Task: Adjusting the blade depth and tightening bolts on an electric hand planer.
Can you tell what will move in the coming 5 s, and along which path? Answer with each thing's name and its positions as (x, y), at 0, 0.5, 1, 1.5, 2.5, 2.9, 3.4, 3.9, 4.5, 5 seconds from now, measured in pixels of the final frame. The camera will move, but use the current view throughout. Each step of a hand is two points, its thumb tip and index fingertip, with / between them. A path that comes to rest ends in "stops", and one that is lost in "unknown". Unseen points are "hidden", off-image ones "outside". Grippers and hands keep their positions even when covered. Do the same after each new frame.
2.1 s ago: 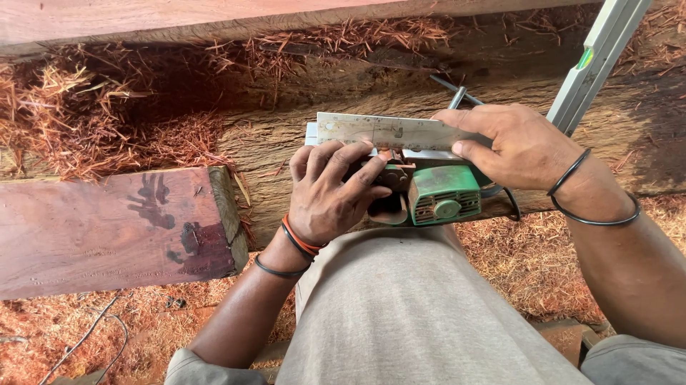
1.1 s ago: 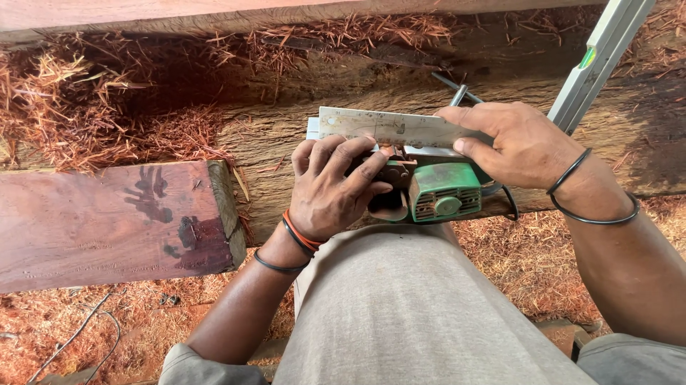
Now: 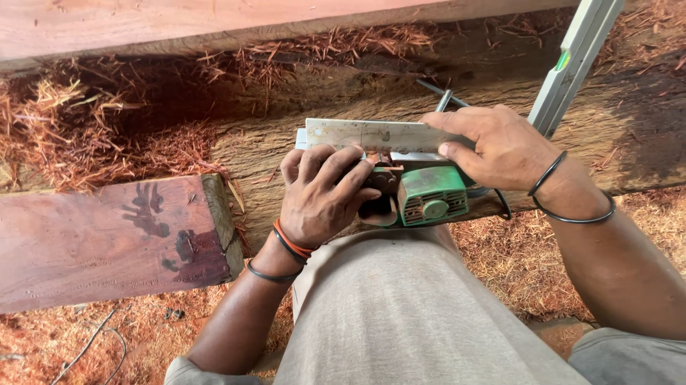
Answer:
metal try square with spirit level: (420, 137) (523, 81) stops
metal T-handle socket wrench: (444, 102) (444, 102) (441, 98) (411, 85) (381, 96) (377, 95) (392, 95) (397, 93) (392, 83) (378, 82)
green electric hand planer: (403, 179) (413, 177) (411, 164) stops
left hand: (377, 194)/(373, 159) (379, 202)/(373, 169) (379, 209)/(387, 152) (363, 187)/(378, 156) (366, 186)/(376, 158) (370, 189)/(374, 161) (375, 198)/(380, 144) (339, 144)/(321, 93) (383, 194)/(389, 159) (374, 199)/(386, 163)
right hand: (443, 148)/(425, 118) (532, 104)/(530, 69) (442, 97)/(454, 88) (459, 118)/(442, 111) (410, 142)/(403, 133) (409, 135)/(405, 129) (411, 133)/(420, 135) (408, 130)/(413, 134) (416, 125)/(408, 128) (416, 123)/(396, 121)

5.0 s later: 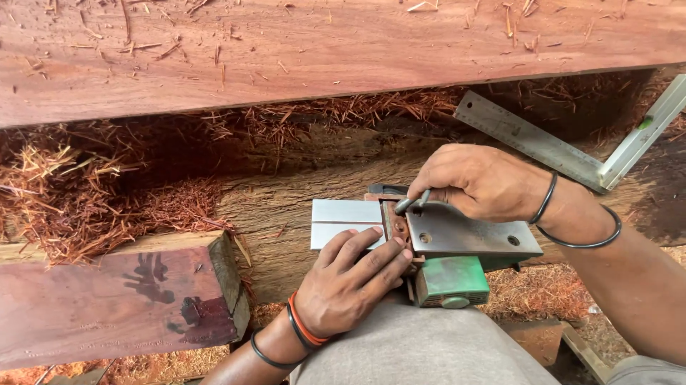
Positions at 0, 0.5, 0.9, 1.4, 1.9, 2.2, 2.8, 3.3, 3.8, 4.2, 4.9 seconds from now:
metal T-handle socket wrench: (413, 199) (413, 199) (409, 199) (408, 200) (409, 199) (413, 194) (425, 234) stops
right hand: (433, 197)/(413, 195) (421, 201)/(408, 192) (408, 193)/(407, 190) (408, 187)/(411, 190) (406, 184)/(412, 189) (421, 191)/(415, 189) (452, 230)/(419, 229) (430, 256)/(411, 224) (424, 248)/(412, 229) (424, 243)/(415, 229) (424, 235)/(414, 227)

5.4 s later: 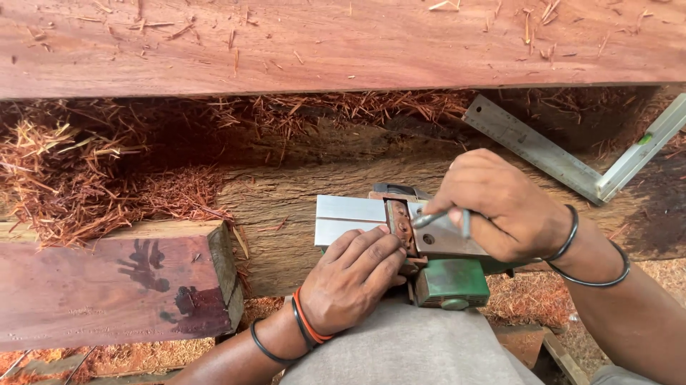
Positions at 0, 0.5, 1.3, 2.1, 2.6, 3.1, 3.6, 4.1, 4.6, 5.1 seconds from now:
metal try square with spirit level: (537, 150) (537, 150) (537, 150) (537, 150) (537, 150) (569, 155) (450, 185) (439, 186) stops
metal T-handle socket wrench: (437, 217) (419, 196) (410, 198) (416, 180) (503, 179) stops
green electric hand planer: (427, 246) (425, 246) (422, 243) (421, 242) (431, 267) (438, 271) (439, 269) (438, 262) stops
left hand: (387, 277)/(400, 249) (388, 276)/(404, 246) (387, 276)/(403, 245) (384, 276)/(402, 244) (388, 290)/(414, 267) (404, 293)/(404, 264) (409, 286)/(404, 261) (410, 283)/(406, 257) stops
right hand: (456, 213)/(434, 213) (426, 202)/(415, 195) (409, 179)/(412, 193) (419, 163)/(429, 169) (533, 167)/(562, 146) (564, 187)/(587, 149) (471, 205)/(461, 172) (459, 204)/(446, 173) stops

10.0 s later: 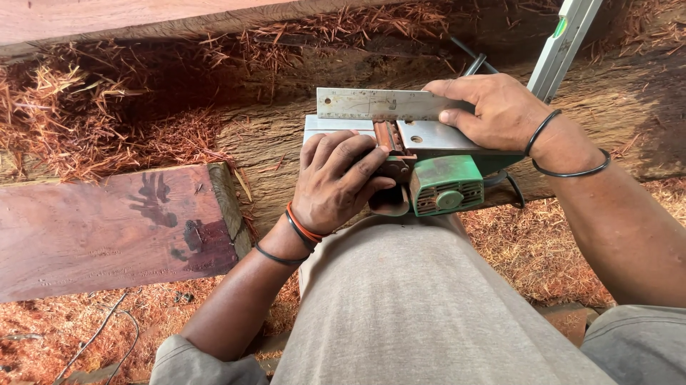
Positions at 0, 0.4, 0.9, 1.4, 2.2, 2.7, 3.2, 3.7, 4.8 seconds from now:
metal try square with spirit level: (421, 106) (422, 105) (423, 105) (423, 105) (423, 106) (423, 106) (429, 119) stops
right hand: (444, 116)/(428, 87) (444, 116)/(425, 90) (444, 116)/(430, 87) (443, 117)/(429, 88) (444, 117)/(430, 88) (444, 117)/(430, 89) (452, 130)/(434, 102) (453, 134)/(434, 103) (457, 134)/(436, 103)

